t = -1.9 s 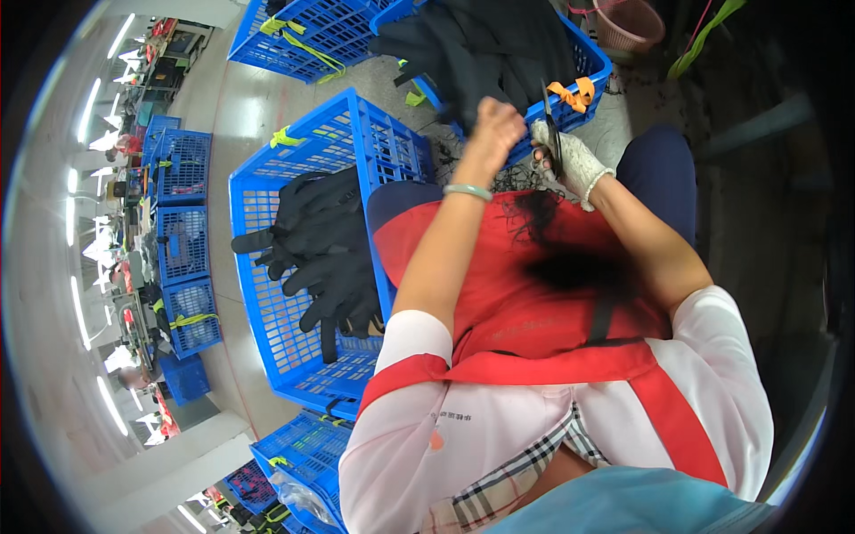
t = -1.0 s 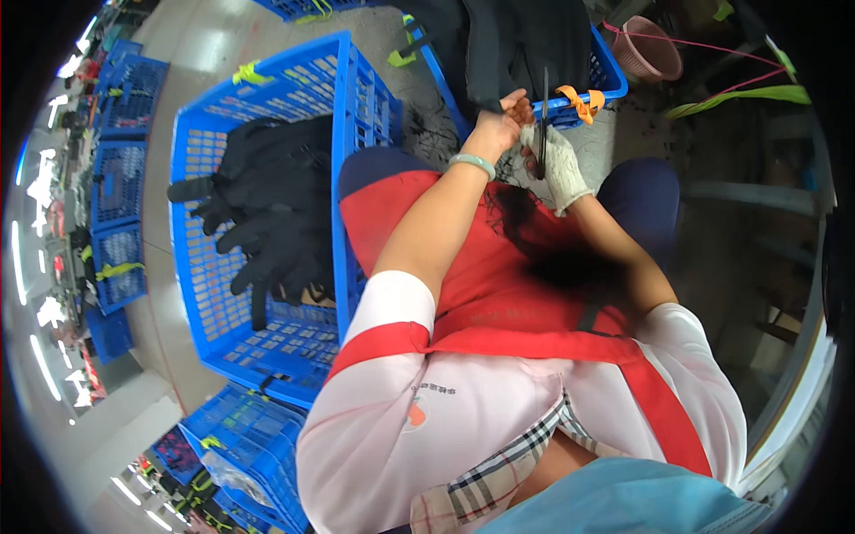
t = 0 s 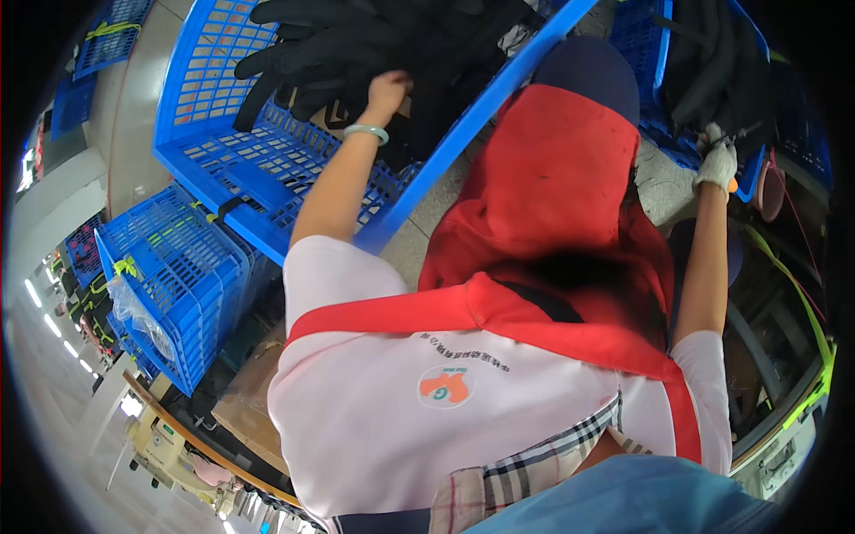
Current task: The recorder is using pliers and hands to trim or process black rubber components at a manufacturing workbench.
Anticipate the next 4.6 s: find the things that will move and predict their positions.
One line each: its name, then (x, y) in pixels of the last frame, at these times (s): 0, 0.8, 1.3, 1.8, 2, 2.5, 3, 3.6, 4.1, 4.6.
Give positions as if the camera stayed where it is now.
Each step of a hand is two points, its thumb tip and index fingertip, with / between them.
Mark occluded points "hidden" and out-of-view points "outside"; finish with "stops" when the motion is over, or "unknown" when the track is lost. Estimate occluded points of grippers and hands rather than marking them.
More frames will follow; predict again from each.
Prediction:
black-handled metal scissors: (724, 139) (747, 124) (724, 234) (733, 260) (671, 218) (654, 223) (638, 229) (643, 225) (641, 220) (644, 217)
black padded strap: hidden (443, 17) (663, 153) (637, 132) (638, 107) (618, 90) (636, 107) (644, 93) (646, 101) (651, 111)
left hand: (426, 73)/(418, 66) (307, 121)/(281, 95) (352, 44)/(357, 38) (632, 212)/(645, 185) (635, 208)/(644, 179) (631, 158)/(633, 127) (643, 186)/(644, 147) (648, 202)/(650, 161) (646, 184)/(653, 144) (651, 194)/(658, 164)
right hand: (723, 134)/(725, 137) (707, 116)/(740, 100) (703, 254)/(692, 229) (715, 274)/(713, 244) (637, 240)/(654, 215) (624, 251)/(648, 226) (613, 265)/(651, 215) (619, 259)/(646, 216) (616, 249)/(644, 222) (619, 248)/(638, 222)

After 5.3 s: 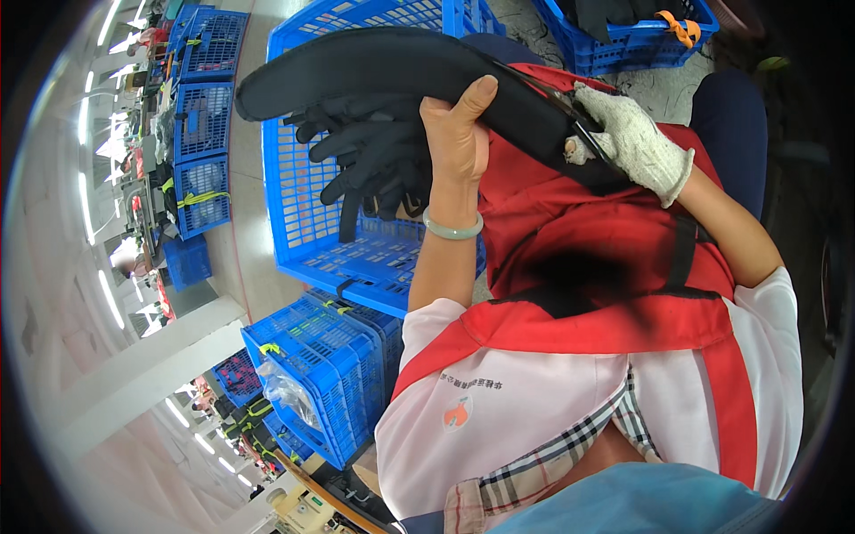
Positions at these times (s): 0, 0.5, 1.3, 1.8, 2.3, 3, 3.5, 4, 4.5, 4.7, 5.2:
black-handled metal scissors: (570, 109) (567, 104) (566, 108) (567, 103) (578, 109) (581, 87) (582, 88) (581, 87) (581, 70) (579, 65) (577, 60)
black padded strap: (438, 64) (443, 66) (447, 76) (445, 69) (457, 71) (456, 56) (461, 56) (465, 56) (467, 59) (462, 56) (466, 49)
left hand: (493, 84)/(469, 61) (511, 92)/(493, 68) (472, 86)/(452, 65) (506, 88)/(481, 61) (507, 91)/(483, 64) (503, 70)/(476, 47) (502, 70)/(482, 46) (511, 71)/(491, 47) (470, 55)/(437, 32) (493, 52)/(459, 29) (506, 56)/(478, 30)
right hand: (564, 146)/(579, 113) (562, 138)/(580, 113) (561, 145)/(580, 115) (565, 150)/(575, 97) (573, 150)/(586, 118) (584, 152)/(594, 82) (590, 148)/(590, 79) (587, 148)/(595, 89) (588, 130)/(599, 85) (587, 133)/(592, 58) (581, 123)/(595, 61)

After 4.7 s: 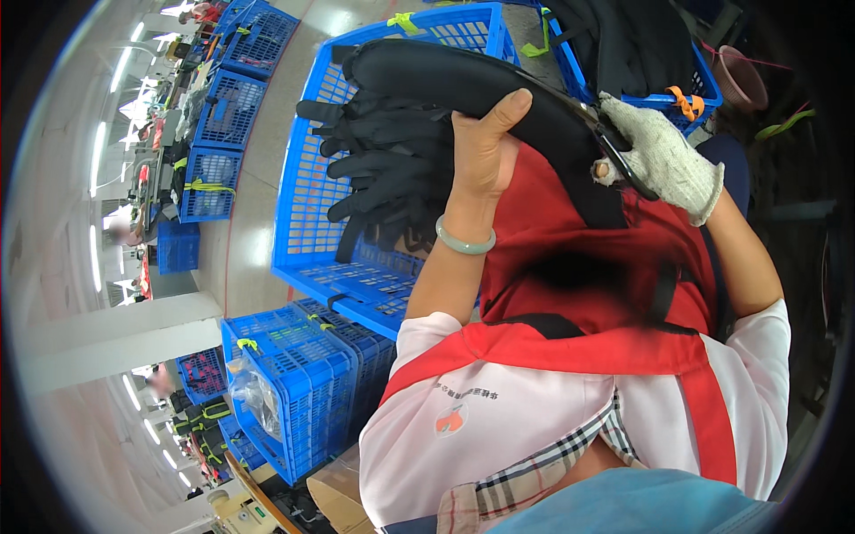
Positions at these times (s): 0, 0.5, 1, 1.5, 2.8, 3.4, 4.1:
black-handled metal scissors: (590, 120) (589, 116) (589, 108) (591, 116) (595, 123) (593, 114) (595, 54)
black padded strap: (505, 96) (510, 91) (512, 96) (513, 100) (518, 106) (522, 107) (513, 61)
left hand: (529, 98)/(507, 75) (538, 102)/(521, 78) (504, 90)/(487, 62) (496, 90)/(482, 64) (495, 90)/(485, 65) (508, 93)/(498, 66) (486, 27)/(472, 4)
right hand: (590, 175)/(602, 117) (586, 165)/(604, 119) (593, 171)/(597, 103) (593, 173)/(598, 106) (591, 175)/(600, 115) (591, 168)/(596, 116) (596, 103)/(586, 87)

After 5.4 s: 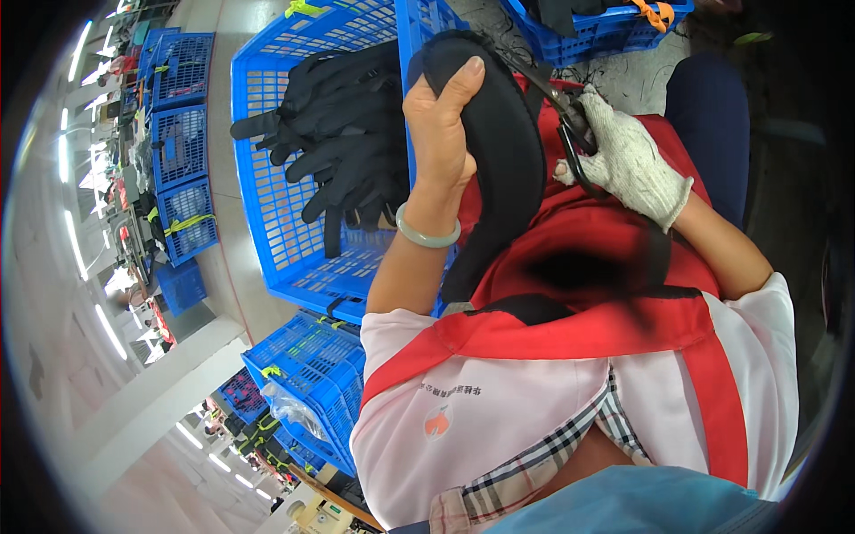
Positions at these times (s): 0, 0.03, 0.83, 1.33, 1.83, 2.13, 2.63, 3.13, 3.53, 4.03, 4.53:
black-handled metal scissors: (560, 107) (558, 104) (558, 104) (572, 99) (593, 104) (601, 108) (625, 119) (638, 118) (648, 106) (656, 93) (625, 65)
black padded strap: (512, 167) (512, 167) (517, 170) (523, 174) (528, 188) (527, 195) (534, 205) (538, 210) (540, 213) (544, 222) (538, 223)
left hand: (479, 68)/(478, 61) (480, 68)/(478, 62) (486, 69)/(482, 64) (515, 80)/(508, 72) (530, 92)/(526, 80) (536, 103)/(531, 88) (558, 122)/(557, 107) (571, 131)/(576, 112) (580, 141)/(589, 117) (597, 159)/(604, 129) (596, 161)/(607, 126)
right hand: (560, 171)/(581, 118) (558, 168)/(580, 117) (552, 150)/(574, 116) (569, 146)/(589, 119) (594, 149)/(611, 115) (605, 153)/(622, 127) (624, 161)/(633, 131) (641, 161)/(651, 124) (651, 135)/(656, 116) (664, 130)/(644, 59) (667, 82)/(652, 45)

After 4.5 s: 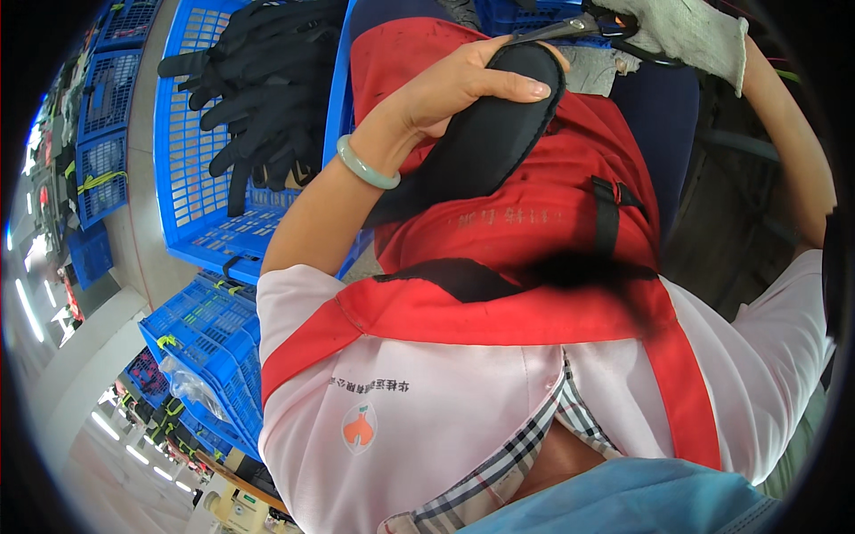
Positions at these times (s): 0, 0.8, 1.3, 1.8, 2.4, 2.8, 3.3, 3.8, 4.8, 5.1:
black-handled metal scissors: (592, 25) (598, 24) (503, 25) outside (553, 17) (548, 15) (544, 86) (531, 79) (509, 67) (505, 61)
black padded strap: (470, 158) (474, 154) (477, 144) (444, 31) outside outside outside outside (395, 0) outside
left hand: (547, 97)/(561, 73) (549, 94)/(564, 68) (495, 30)/(502, 28) (527, 107)/(522, 62) (484, 29)/outside (470, 19)/outside (454, 42)/(441, 13) (472, 51)/(456, 19) (458, 44)/(441, 15) (455, 47)/(436, 15)
right hand: (632, 48)/(625, 15) (634, 47)/outside (525, 41)/(502, 43) outside (515, 56)/(520, 25) (516, 46)/(513, 19) (545, 137)/(558, 95) (532, 135)/(551, 86) (506, 117)/(525, 66) (508, 119)/(523, 61)

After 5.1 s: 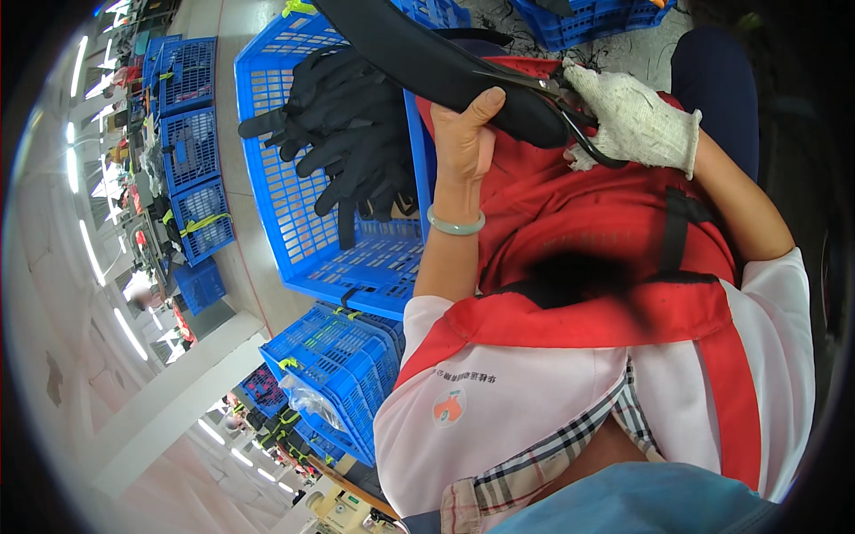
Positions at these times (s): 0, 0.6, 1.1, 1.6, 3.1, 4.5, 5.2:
black padded strap: (417, 59) (420, 63) (422, 66) (417, 67) (435, 72) (443, 77) (450, 75)
left hand: (501, 95)/(474, 65) (499, 98)/(473, 69) (507, 102)/(481, 72) (489, 91)/(467, 68) (494, 92)/(469, 66) (475, 88)/(459, 65) (486, 90)/(477, 70)
right hand: (571, 151)/(570, 86) (592, 159)/(578, 81) (573, 127)/(568, 90) (569, 142)/(563, 83) (578, 126)/(564, 68) (569, 113)/(565, 75) (566, 110)/(565, 73)

